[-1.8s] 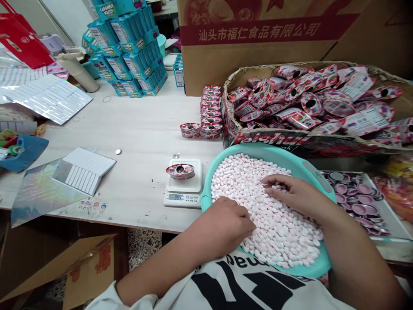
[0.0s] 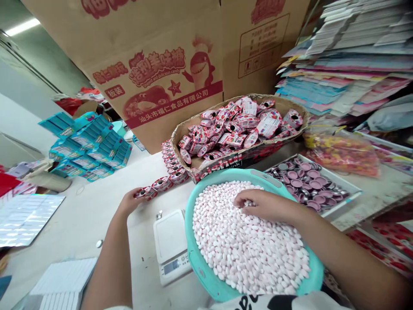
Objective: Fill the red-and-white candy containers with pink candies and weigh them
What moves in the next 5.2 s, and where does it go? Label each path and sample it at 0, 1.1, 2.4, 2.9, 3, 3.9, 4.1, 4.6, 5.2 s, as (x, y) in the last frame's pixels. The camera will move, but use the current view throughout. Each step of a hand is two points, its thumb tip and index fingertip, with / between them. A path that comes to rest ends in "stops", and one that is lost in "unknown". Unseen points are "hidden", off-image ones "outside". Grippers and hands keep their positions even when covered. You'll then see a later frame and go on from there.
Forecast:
red-and-white candy container: hidden hidden (212, 217) (211, 222) (210, 219) (220, 223) (222, 223) (226, 223) (227, 225)
handful of pink candies: hidden hidden hidden hidden hidden (225, 193) (233, 190) (233, 196) (233, 202)
right hand: (244, 210)/(237, 209) (244, 214)/(236, 208) (253, 263)/(221, 218) (246, 252)/(236, 228) (247, 249)/(235, 227) (212, 204)/(217, 197) (214, 195)/(223, 192) (220, 189)/(229, 188) (235, 181)/(235, 188)

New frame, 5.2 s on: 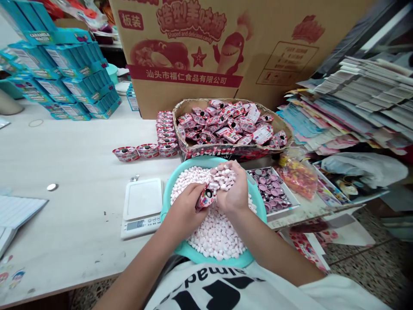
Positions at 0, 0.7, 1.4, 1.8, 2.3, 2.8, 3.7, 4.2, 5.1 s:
red-and-white candy container: (206, 198) (203, 201) (206, 201) (202, 199) (202, 199) (201, 201) (194, 191) (179, 186) (135, 190)
handful of pink candies: (223, 178) (220, 183) (213, 190) (209, 190) (220, 194) hidden hidden hidden hidden
left hand: (203, 204)/(210, 187) (204, 204)/(210, 187) (203, 206)/(210, 187) (202, 203)/(208, 182) (202, 203)/(208, 183) (202, 203)/(208, 184) (199, 196)/(200, 180) (192, 189)/(181, 175) (138, 191)/(131, 176)
right hand: (233, 161)/(228, 168) (240, 161)/(225, 170) (243, 172)/(217, 179) (213, 187)/(208, 181) (209, 194)/(204, 186) (207, 191)/(202, 191) (221, 184)/(216, 164) (210, 208)/(207, 204) (210, 206)/(205, 203)

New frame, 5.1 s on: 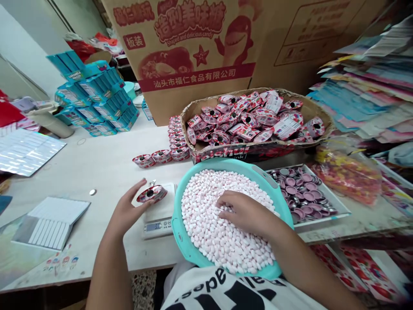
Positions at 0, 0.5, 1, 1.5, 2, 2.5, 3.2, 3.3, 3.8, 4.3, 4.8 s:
left hand: (152, 197)/(146, 182) (117, 217)/(112, 211) (117, 224)/(116, 221) (189, 227)/(193, 217) (204, 225)/(210, 230) (162, 198)/(166, 196) (148, 194)/(150, 187) (150, 193)/(150, 185) (212, 229)/(214, 227) (187, 209)/(193, 205) (149, 193)/(152, 190)
right hand: (222, 213)/(217, 210) (230, 147)/(228, 146) (232, 144)/(231, 135) (237, 139)/(234, 134) (232, 135)/(235, 129) (235, 138)/(233, 130) stops

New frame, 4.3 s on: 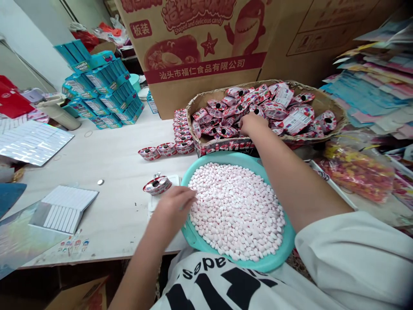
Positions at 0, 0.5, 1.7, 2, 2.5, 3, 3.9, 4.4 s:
left hand: (192, 198)/(198, 196) (154, 183)/(158, 181) (166, 190)/(173, 184) (154, 185)/(159, 183) (210, 216)/(204, 205) (212, 213)/(214, 211) (157, 182)/(157, 177) (146, 181)/(144, 174)

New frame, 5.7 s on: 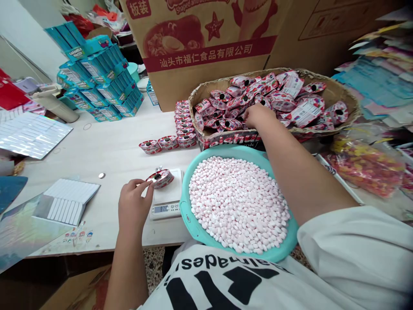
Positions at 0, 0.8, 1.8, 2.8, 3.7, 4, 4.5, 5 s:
red-and-white candy container: hidden hidden hidden hidden (209, 185) (197, 184) (208, 187) (214, 196)
left hand: (153, 184)/(153, 183) (217, 216)/(216, 216) (222, 214)/(220, 216) (188, 209)/(198, 202) (216, 196)/(198, 158) (202, 193)/(187, 159) (205, 198)/(211, 169) (163, 184)/(156, 168)
right hand: (245, 125)/(243, 119) (247, 125)/(243, 121) (248, 126)/(244, 121) (247, 126)/(250, 117) (214, 198)/(221, 183) (225, 226)/(216, 182) (227, 215)/(224, 198) (229, 207)/(221, 193)

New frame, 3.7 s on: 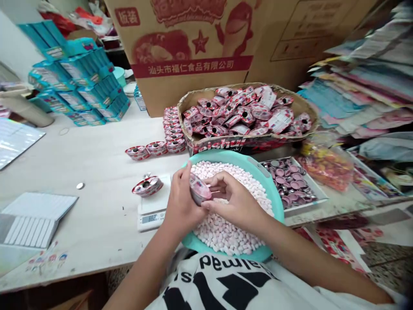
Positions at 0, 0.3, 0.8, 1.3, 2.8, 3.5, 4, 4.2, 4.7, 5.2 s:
red-and-white candy container: (148, 186) (148, 186) (148, 186) (148, 185) (159, 159) (160, 158) (161, 153) (161, 151) (163, 147) (161, 146)
red-and-white candy container: (199, 189) (187, 189) (198, 191) (204, 200) stops
left hand: (206, 200)/(189, 162) (193, 198)/(177, 164) (196, 203)/(201, 173) (151, 191)/(144, 175) (157, 161)/(155, 157) (160, 160)/(159, 157) (158, 156)/(158, 155) (159, 156)/(156, 143) (163, 152)/(159, 138) (161, 151)/(157, 135)
right hand: (205, 202)/(211, 187) (216, 229)/(206, 186) (217, 218)/(214, 202) (219, 210)/(210, 197) stops

